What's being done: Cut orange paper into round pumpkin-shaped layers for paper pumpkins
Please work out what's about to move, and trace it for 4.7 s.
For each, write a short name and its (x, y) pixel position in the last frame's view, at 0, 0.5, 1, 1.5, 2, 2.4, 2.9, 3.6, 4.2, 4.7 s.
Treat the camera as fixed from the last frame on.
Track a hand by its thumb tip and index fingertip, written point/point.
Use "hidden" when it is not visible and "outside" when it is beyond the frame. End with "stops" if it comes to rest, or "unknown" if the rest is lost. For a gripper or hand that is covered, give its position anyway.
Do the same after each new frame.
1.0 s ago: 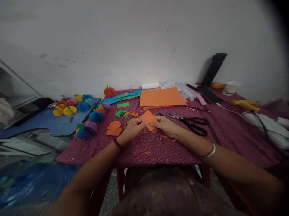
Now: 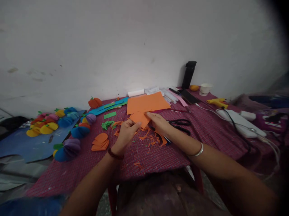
small stack of orange paper pieces: (140, 119) (139, 119) (139, 121) (139, 122) (136, 121) (131, 120) (121, 116) (121, 117) (135, 88) (137, 89)
black-handled scissors: (176, 124) (176, 124) (176, 124) (176, 124) (176, 124) (176, 124) (171, 122) (170, 122) (175, 108) (166, 116)
left hand: (143, 123)/(140, 126) (139, 123)/(138, 125) (141, 124)/(138, 125) (139, 123)/(137, 127) (140, 125)/(140, 122) (135, 122)/(133, 122) (126, 119)/(122, 120) (126, 119)/(122, 119) (139, 93)/(136, 93) (143, 92)/(141, 92)
right hand: (146, 114)/(144, 120) (140, 125)/(139, 121) (140, 125)/(140, 125) (141, 126)/(142, 126) (140, 126)/(140, 125) (151, 120)/(149, 120) (180, 129)/(172, 125) (176, 127)/(173, 120) (180, 115)/(175, 107) (164, 130)/(153, 111)

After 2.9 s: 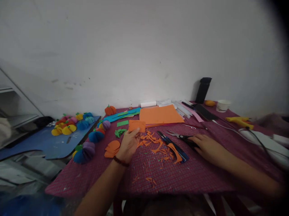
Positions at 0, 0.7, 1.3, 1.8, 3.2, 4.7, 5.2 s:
small stack of orange paper pieces: (137, 126) (136, 127) (154, 103) (158, 105) hidden (156, 116) (156, 116)
black-handled scissors: (186, 139) (185, 138) (197, 125) (197, 136) (187, 134) (183, 133) (181, 135)
left hand: (141, 130)/(137, 130) (140, 129)/(137, 129) (158, 107)/(155, 108) (162, 107)/(162, 107) unknown
right hand: (196, 147)/(187, 141) (191, 145)/(188, 136) (199, 133)/(191, 123) (184, 147)/(171, 126) (173, 145)/(168, 126) (177, 145)/(167, 130) (175, 145)/(166, 130)

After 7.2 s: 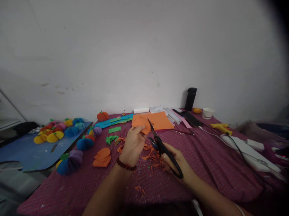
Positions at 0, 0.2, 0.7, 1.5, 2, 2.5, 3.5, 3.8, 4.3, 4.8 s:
small stack of orange paper pieces: (142, 124) (142, 124) (146, 133) (146, 134) (145, 135) (145, 136) (140, 139) (140, 139) (143, 141) (152, 130)
black-handled scissors: (161, 146) (162, 146) (162, 147) (162, 148) (162, 149) (163, 151) (179, 145) (176, 147) hidden hidden
left hand: (146, 126)/(142, 125) (146, 126)/(142, 124) (151, 135)/(148, 132) (151, 136)/(147, 131) (149, 137)/(146, 132) (147, 140)/(146, 134) (142, 142)/(142, 136) (142, 141)/(142, 135) (145, 145)/(145, 139) (152, 134)/(153, 130)
right hand: (161, 153)/(156, 143) (164, 156)/(156, 147) (165, 155)/(157, 150) (166, 156)/(160, 153) (166, 158)/(159, 152) (166, 159)/(158, 152) (182, 151)/(178, 144) (179, 151)/(176, 145) (154, 134)/(153, 132) (158, 133)/(158, 134)

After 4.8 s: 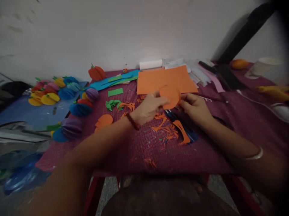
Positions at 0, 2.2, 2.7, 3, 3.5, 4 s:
small stack of orange paper pieces: (170, 97) (144, 112) (147, 110) (148, 110) (152, 101) (154, 106)
left hand: (170, 103)/(173, 98) (145, 113)/(151, 110) (149, 112)/(151, 108) (151, 113)/(151, 109) (157, 110)/(158, 101) (157, 115)/(158, 99)

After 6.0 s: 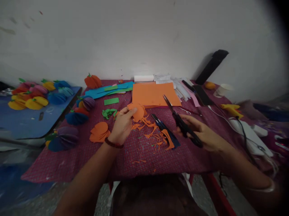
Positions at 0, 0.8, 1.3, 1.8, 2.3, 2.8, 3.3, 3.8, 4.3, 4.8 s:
small stack of orange paper pieces: (137, 112) (134, 111) (139, 115) (139, 115) (139, 115) (139, 115) (140, 116) (140, 118) (142, 124) (143, 125)
black-handled scissors: (180, 122) (156, 122) (155, 123) (155, 123) (156, 123) (158, 125) (160, 125) (163, 127) (172, 131) (175, 132)
left hand: (138, 108)/(137, 106) (137, 108)/(135, 105) (141, 111)/(139, 108) (141, 111)/(139, 108) (141, 111)/(139, 109) (142, 111)/(140, 108) (142, 112)/(142, 109) (144, 116)/(144, 113) (147, 122)/(145, 119) (148, 124)/(147, 122)
right hand: (183, 132)/(177, 116) (163, 128)/(150, 121) (161, 131)/(150, 119) (161, 131)/(150, 119) (163, 131)/(151, 120) (166, 133)/(152, 121) (168, 134)/(154, 122) (172, 135)/(158, 124) (177, 140)/(164, 129) (181, 138)/(168, 130)

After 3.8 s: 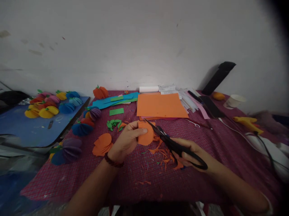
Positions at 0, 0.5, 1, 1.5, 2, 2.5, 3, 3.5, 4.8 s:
small stack of orange paper pieces: (146, 133) (148, 140) (149, 142) (153, 149) (153, 151) (153, 151) (154, 138) (160, 144) (154, 143)
black-handled scissors: (171, 144) (181, 150) (185, 153) (188, 155) (185, 155) (185, 156) (194, 139) (201, 142) (207, 147)
left hand: (150, 131)/(150, 128) (153, 138)/(151, 135) (154, 140)/(154, 138) (159, 149)/(157, 146) (160, 151)/(161, 148) (160, 152)/(159, 149) (157, 137)/(156, 137) (154, 143)/(162, 147) (156, 139)/(152, 134)
right hand: (181, 156)/(165, 140) (188, 162)/(172, 146) (193, 161)/(176, 148) (200, 167)/(181, 150) (194, 168)/(175, 151) (193, 166)/(176, 151) (196, 148)/(187, 134) (199, 144)/(192, 136) (156, 143)/(160, 143)

